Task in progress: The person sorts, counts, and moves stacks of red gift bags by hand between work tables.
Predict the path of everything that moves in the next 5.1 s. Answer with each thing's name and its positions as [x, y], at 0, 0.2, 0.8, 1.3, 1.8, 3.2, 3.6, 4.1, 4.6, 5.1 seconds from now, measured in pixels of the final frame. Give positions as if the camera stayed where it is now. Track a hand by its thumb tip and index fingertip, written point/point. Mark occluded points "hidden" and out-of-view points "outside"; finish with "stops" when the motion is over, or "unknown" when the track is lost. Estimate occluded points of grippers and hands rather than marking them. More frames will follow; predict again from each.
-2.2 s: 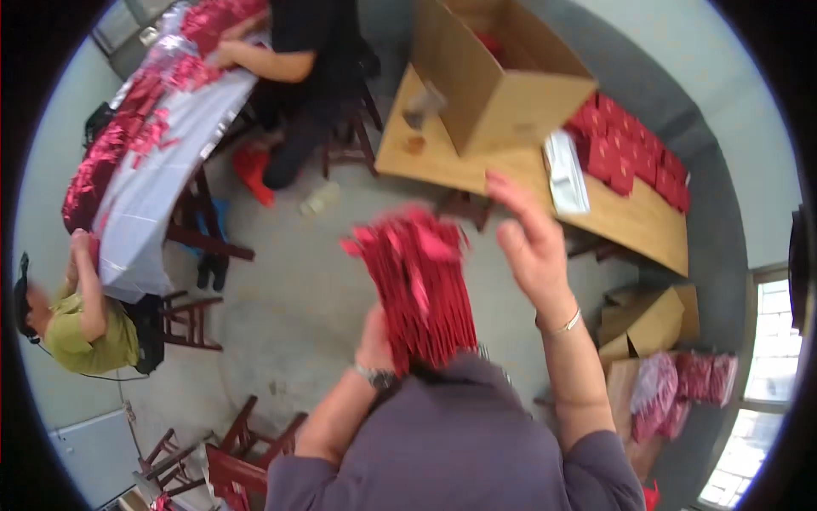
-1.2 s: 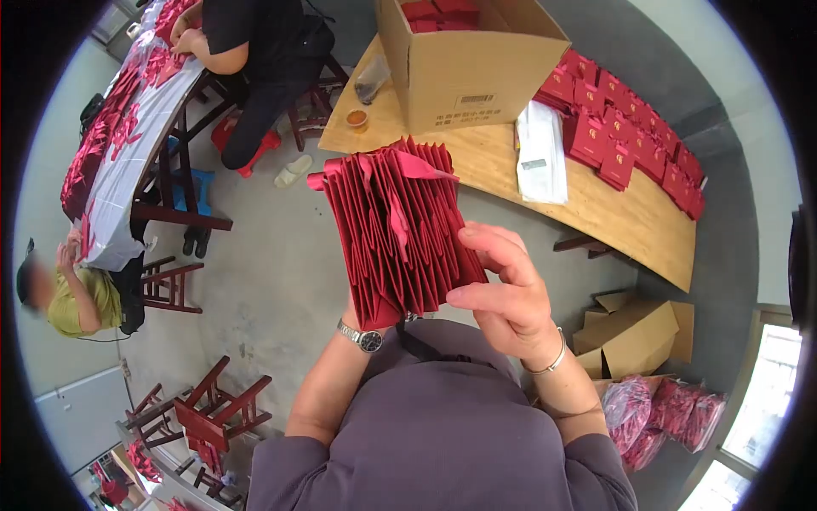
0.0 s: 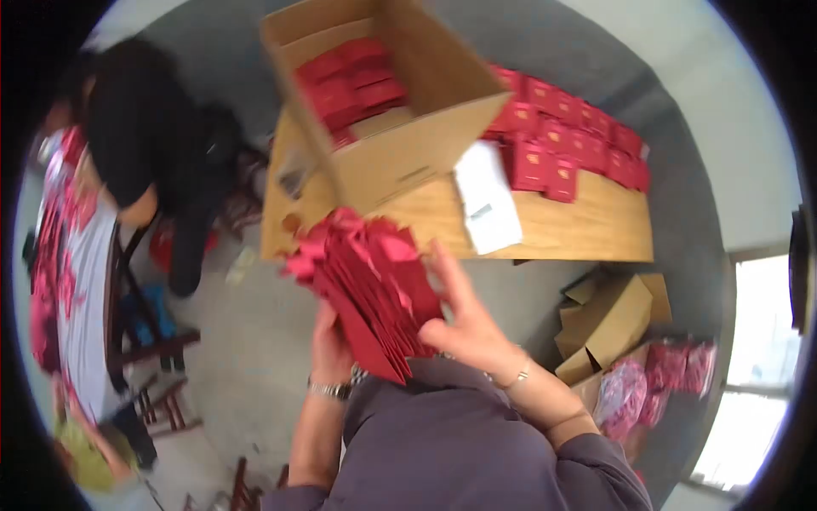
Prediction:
stack of red gift bags: [370, 291] [459, 314] [563, 277] [610, 234] [581, 193] hidden hidden hidden hidden hidden
left hand: [329, 302]/[347, 279] [425, 318]/[417, 294] [561, 259]/[553, 256] [613, 223]/[603, 217] [579, 223]/[568, 222] [477, 453]/[461, 449] unknown
right hand: [416, 337]/[433, 251] [486, 357]/[507, 283] [577, 269]/[565, 269] [621, 237]/[612, 237] [592, 193]/[590, 189] [503, 280]/[497, 282] [386, 334]/[393, 335] [265, 327]/[274, 328] unknown

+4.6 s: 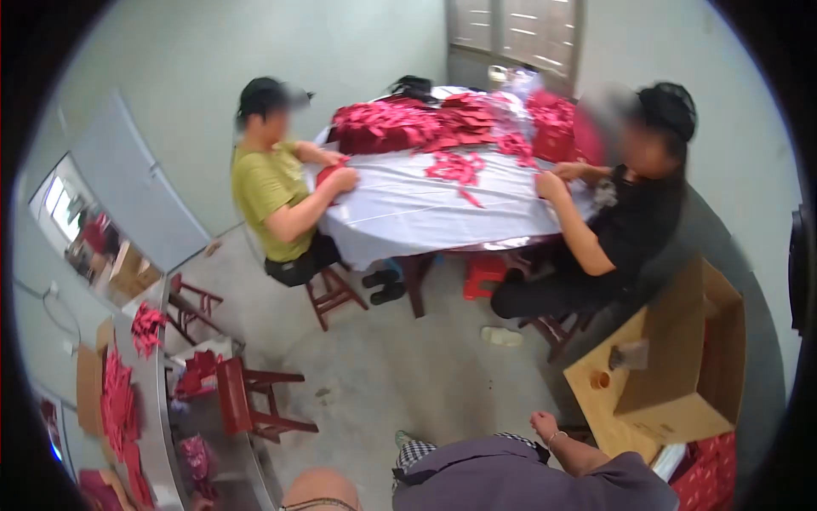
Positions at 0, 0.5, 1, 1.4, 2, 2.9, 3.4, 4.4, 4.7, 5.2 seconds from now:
stack of red gift bags: [147, 327] [147, 327] [147, 327] [147, 327] [147, 327] [146, 323] [138, 322] [143, 309] [133, 303] [139, 298]

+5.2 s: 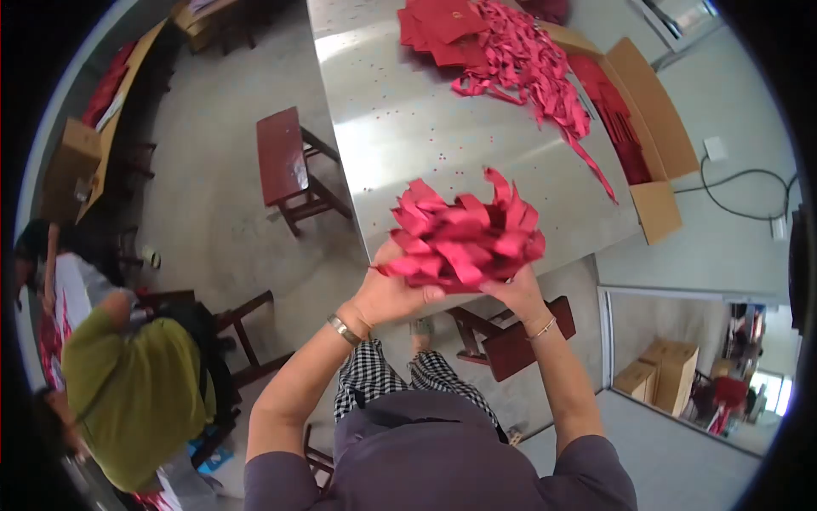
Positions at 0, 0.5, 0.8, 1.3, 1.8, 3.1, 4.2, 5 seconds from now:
stack of red gift bags: [460, 243] [406, 419] outside outside outside outside outside outside
red gift bag with ribbon handles: hidden hidden hidden [154, 509] [154, 509] outside hidden hidden
left hand: [439, 293]/[433, 245] [353, 449]/[354, 398] outside/[370, 488] outside outside outside outside outside
right hand: [477, 283]/[487, 237] [488, 376]/[419, 354] outside outside outside outside [146, 500]/[136, 498] [139, 483]/[132, 473]

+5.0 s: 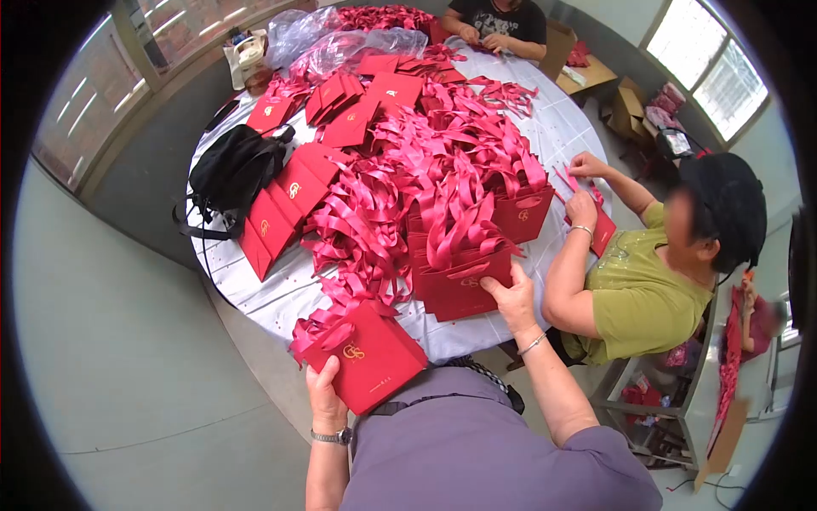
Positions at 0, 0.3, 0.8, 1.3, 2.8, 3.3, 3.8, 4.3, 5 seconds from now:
stack of red gift bags: [364, 355] [360, 356] [356, 348] [347, 359] [317, 355] [315, 360] [328, 352] [314, 357] [311, 361]
small stack of red gift bags: [462, 275] [480, 279] [497, 271] [338, 360] hidden hidden hidden hidden hidden
left hand: [334, 358]/[328, 336] [332, 356]/[327, 337] [333, 347]/[330, 333] [323, 355]/[321, 339] [303, 361]/[312, 336] [300, 365]/[311, 346] [299, 363]/[311, 340] [294, 365]/[306, 338] [301, 368]/[311, 351]
right hand: [481, 279]/[491, 260] [505, 282]/[510, 264] [519, 257]/[515, 233] [366, 343]/[379, 297] [354, 414]/[342, 369] [353, 399]/[318, 374] [350, 414]/[319, 364] [356, 415]/[335, 367] [356, 394]/[319, 393]

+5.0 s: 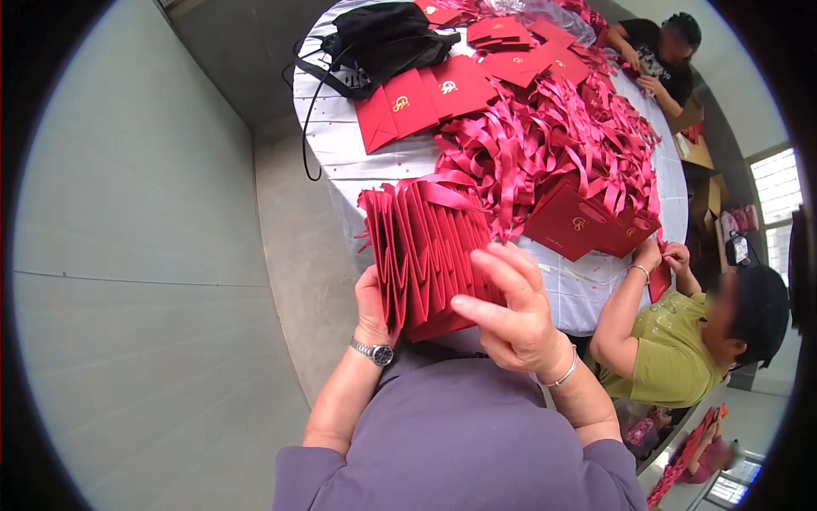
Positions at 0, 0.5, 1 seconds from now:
stack of red gift bags: [428, 259] [436, 265] [465, 223]
left hand: [386, 262]/[409, 249] [388, 264]/[414, 249] [442, 280]/[433, 227]
right hand: [488, 316]/[464, 298] [452, 340]/[472, 291] [493, 290]/[553, 220]

